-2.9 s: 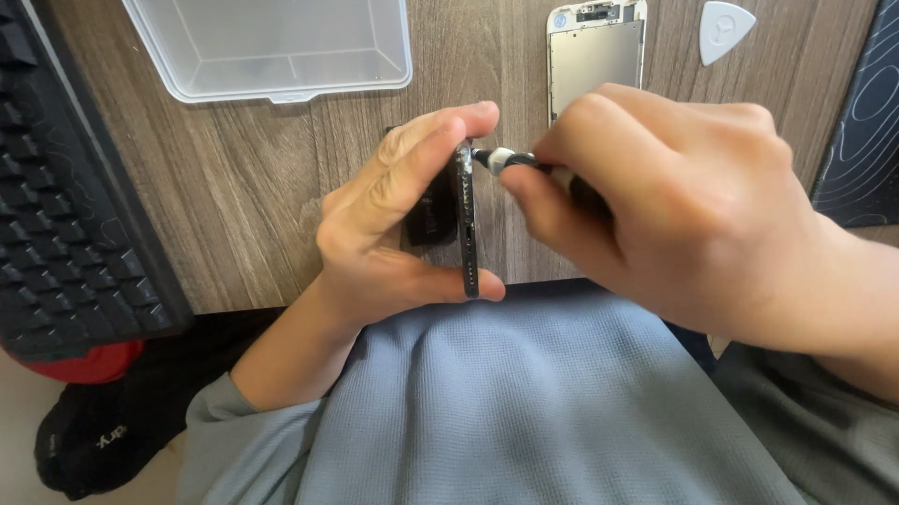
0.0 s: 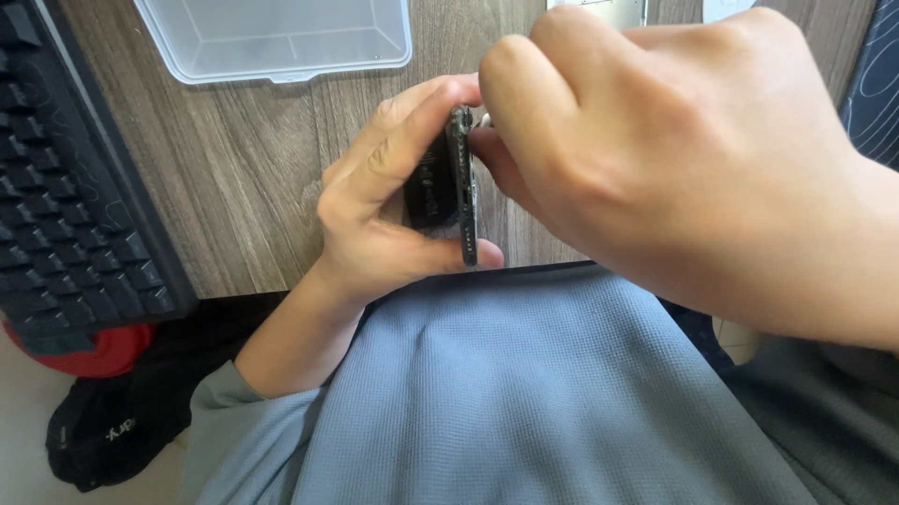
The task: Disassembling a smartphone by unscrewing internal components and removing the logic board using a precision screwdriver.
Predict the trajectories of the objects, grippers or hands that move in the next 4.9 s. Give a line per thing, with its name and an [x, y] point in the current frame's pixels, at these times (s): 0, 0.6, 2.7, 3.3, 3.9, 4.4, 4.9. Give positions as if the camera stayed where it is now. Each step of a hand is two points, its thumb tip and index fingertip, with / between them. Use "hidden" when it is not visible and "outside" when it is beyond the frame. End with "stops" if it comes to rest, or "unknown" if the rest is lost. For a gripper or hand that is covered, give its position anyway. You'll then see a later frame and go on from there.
black and white precision screwdriver: [483, 121] hidden [481, 137] [488, 138] [488, 140] [497, 140] [481, 138]
right hand: [587, 94]/[699, 115] [503, 122]/[552, 127] [748, 119]/[716, 106] [559, 136]/[539, 112] [574, 127]/[512, 102] [565, 113]/[476, 56] [475, 89]/[583, 120]

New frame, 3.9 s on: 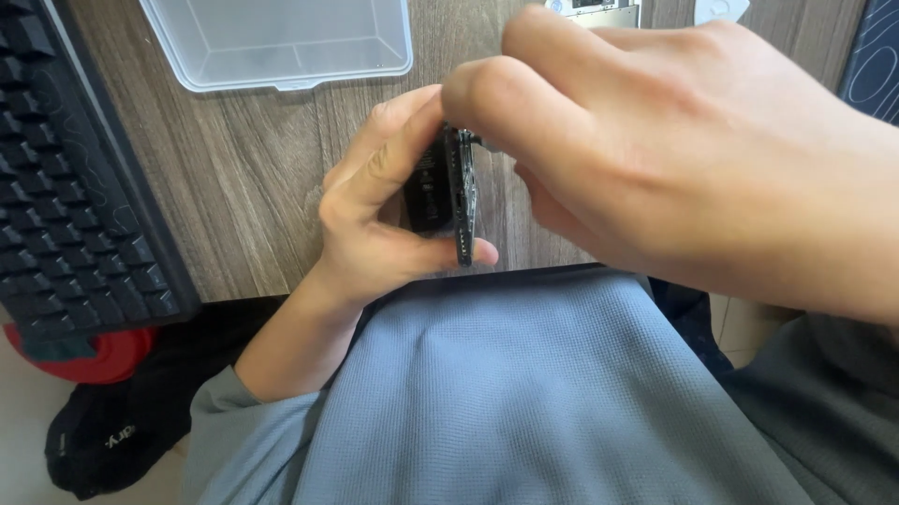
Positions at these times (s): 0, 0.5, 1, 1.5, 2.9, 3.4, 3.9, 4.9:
black phone chassis: [462, 194] [461, 190] [461, 190] [456, 191] [455, 190] [457, 188] [458, 187] [439, 189]
black and white precision screwdriver: [485, 142] [493, 141] [478, 140] hidden hidden [483, 141] [553, 134] [682, 121]
left hand: [493, 256]/[436, 103] [493, 256]/[436, 104] [496, 254]/[439, 104] [493, 254]/[438, 108] [492, 249]/[433, 107] [489, 249]/[431, 105] [494, 249]/[436, 107] [470, 261]/[405, 117]
right hand: [567, 129]/[507, 105] [558, 115]/[472, 61] [472, 93]/[576, 122] [536, 112]/[539, 126] [490, 169]/[532, 131] [482, 141]/[571, 136] [567, 121]/[513, 135] [690, 127]/[718, 57]

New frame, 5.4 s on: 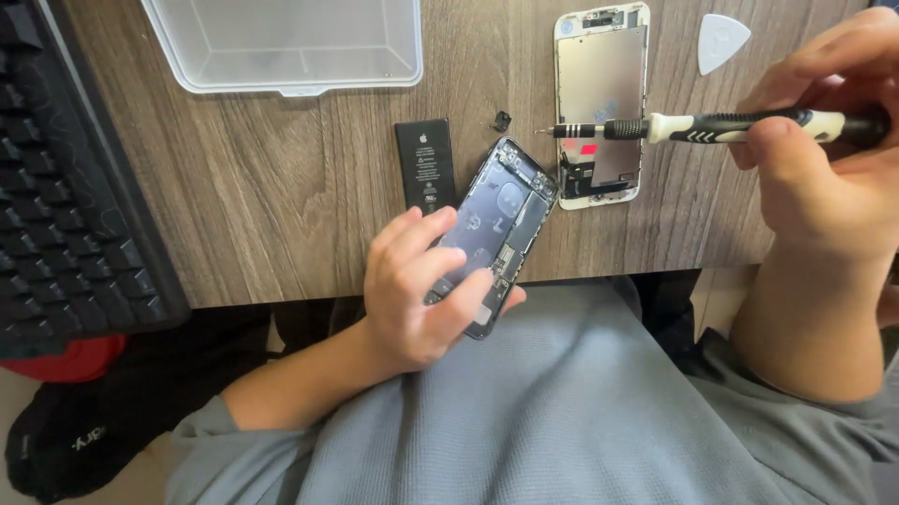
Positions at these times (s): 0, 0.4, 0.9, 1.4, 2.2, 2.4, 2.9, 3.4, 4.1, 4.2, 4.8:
black phone chassis: [496, 229] [508, 203] [507, 179] [517, 195] [511, 179] stops
black and white precision screwdriver: [714, 128] [720, 134] [703, 136] [701, 133] [681, 160] [674, 166] [717, 152] [727, 138] [766, 116] stops
small black camera module: [501, 121] [501, 121] [501, 121] [501, 121] [501, 121] [501, 121] [501, 121] [501, 121] [501, 121] [500, 108] [488, 28]
left hand: [523, 296]/[487, 274] [485, 252]/[499, 266] [523, 263]/[518, 240] [529, 266]/[528, 268] [528, 157]/[519, 148] [526, 158]/[520, 162] [282, 49]/[270, 83] [326, 53]/[324, 68] [435, 17]/[414, 44] [432, 6]/[434, 51] [464, 29]/[476, 35]
right hand: [760, 114]/[814, 67] [773, 122]/[817, 83] [758, 125]/[808, 89] [757, 121]/[813, 83] [740, 145]/[789, 105] [729, 151]/[775, 111] [783, 147]/[827, 98] [799, 135]/[830, 83] [828, 113]/[816, 119] [832, 114]/[840, 104] [833, 113]/[884, 75]

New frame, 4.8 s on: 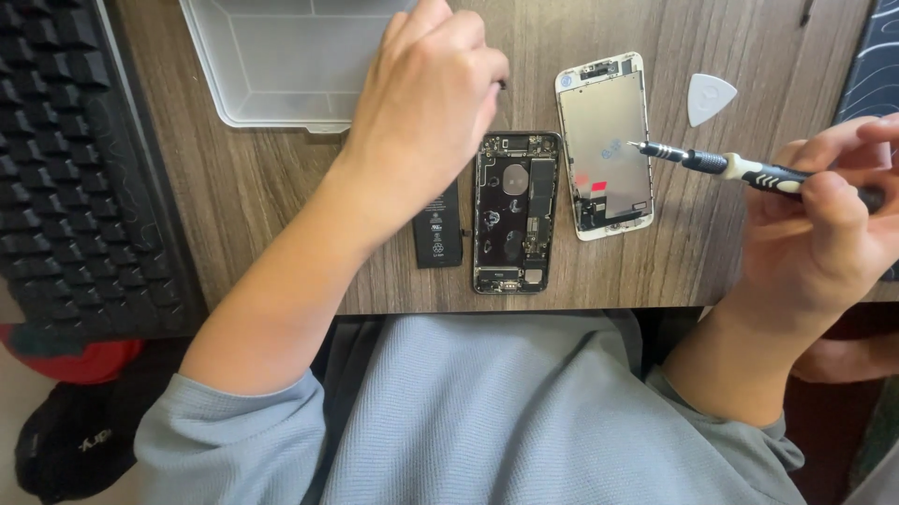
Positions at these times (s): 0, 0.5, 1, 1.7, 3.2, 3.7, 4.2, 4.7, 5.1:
black phone chassis: [515, 212] [515, 212] [515, 212] [520, 198] [518, 206] [525, 226] [498, 250] stops
black and white precision screwdriver: [759, 174] [753, 173] [767, 129] [684, 171] [737, 200] [752, 200] [668, 216] [648, 232] [641, 233]
left hand: [481, 83]/[491, 88] [431, 89]/[451, 83] [486, 209]/[480, 182] [519, 213]/[529, 204] [530, 286]/[538, 279] [537, 317]/[538, 299] [512, 325]/[514, 313] [500, 320]/[502, 314] [503, 318]/[505, 314]
right hand: [817, 172]/[863, 141] [809, 171]/[854, 139] [845, 169]/[862, 136] [751, 147]/[779, 139] [810, 185]/[778, 186] [837, 190]/[802, 181] [694, 192]/[742, 194] [665, 208]/[705, 208] [655, 213]/[684, 208]

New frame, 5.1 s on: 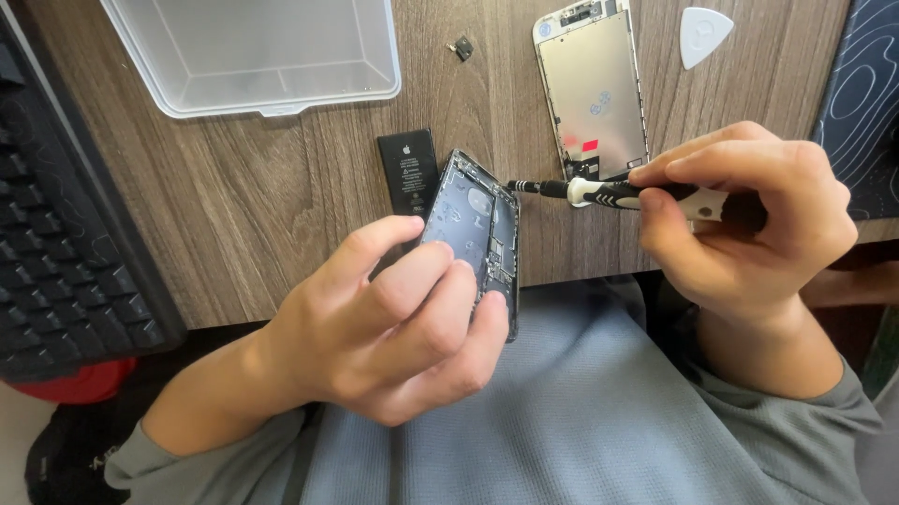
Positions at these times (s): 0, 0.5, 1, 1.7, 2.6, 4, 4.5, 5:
black phone chassis: [475, 234] [488, 212] [482, 195] [527, 200] [509, 200] [497, 192] [493, 191] [500, 198]
black and white precision screwdriver: [635, 196] [602, 199] [583, 212] [614, 198] [543, 209] [539, 208] [557, 197] [558, 209]
left hand: [489, 310]/[491, 305] [501, 276]/[516, 252] [518, 241]/[501, 202] [505, 210]/[556, 203] [501, 222]/[530, 201] [507, 232]/[520, 184] [497, 217]/[513, 185] [498, 218]/[520, 189]
right hand: [649, 173]/[681, 164] [610, 171]/[613, 182] [591, 182]/[584, 191] [594, 166]/[583, 165] [546, 220]/[602, 212] [569, 220]/[589, 200] [576, 212]/[560, 134] [565, 236]/[514, 93]

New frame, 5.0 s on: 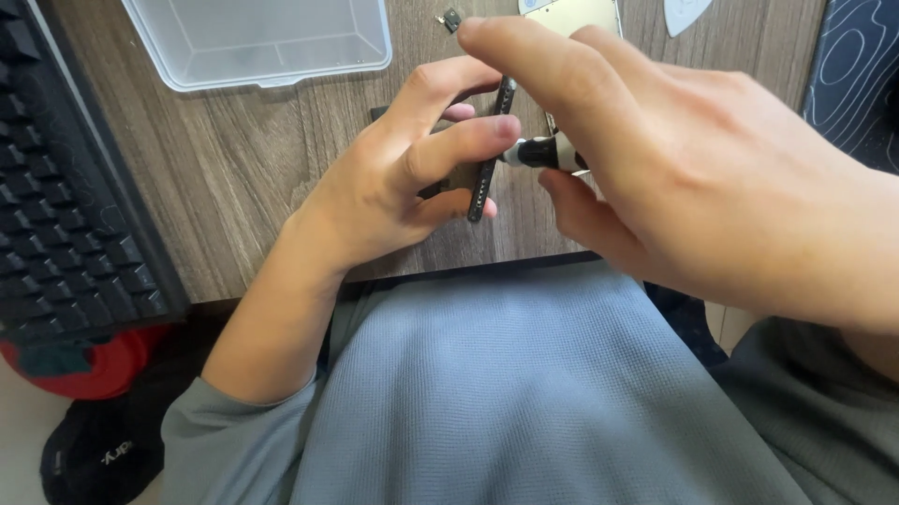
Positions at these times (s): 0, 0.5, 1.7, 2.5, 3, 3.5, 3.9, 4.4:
black and white precision screwdriver: [545, 151] [534, 146] [529, 154] [522, 152] [515, 163] [531, 151] [533, 150] [555, 151]
left hand: [492, 176]/[507, 131] [489, 182]/[504, 128] [500, 183]/[505, 126] [491, 178]/[499, 127] [480, 176]/[494, 103] [499, 182]/[503, 123] stops
right hand: [555, 184]/[497, 31] [508, 139]/[540, 33] [558, 162]/[498, 78] [550, 157]/[501, 85] [581, 174]/[488, 119] [526, 159]/[512, 63] [539, 163]/[509, 40] [552, 161]/[513, 50]

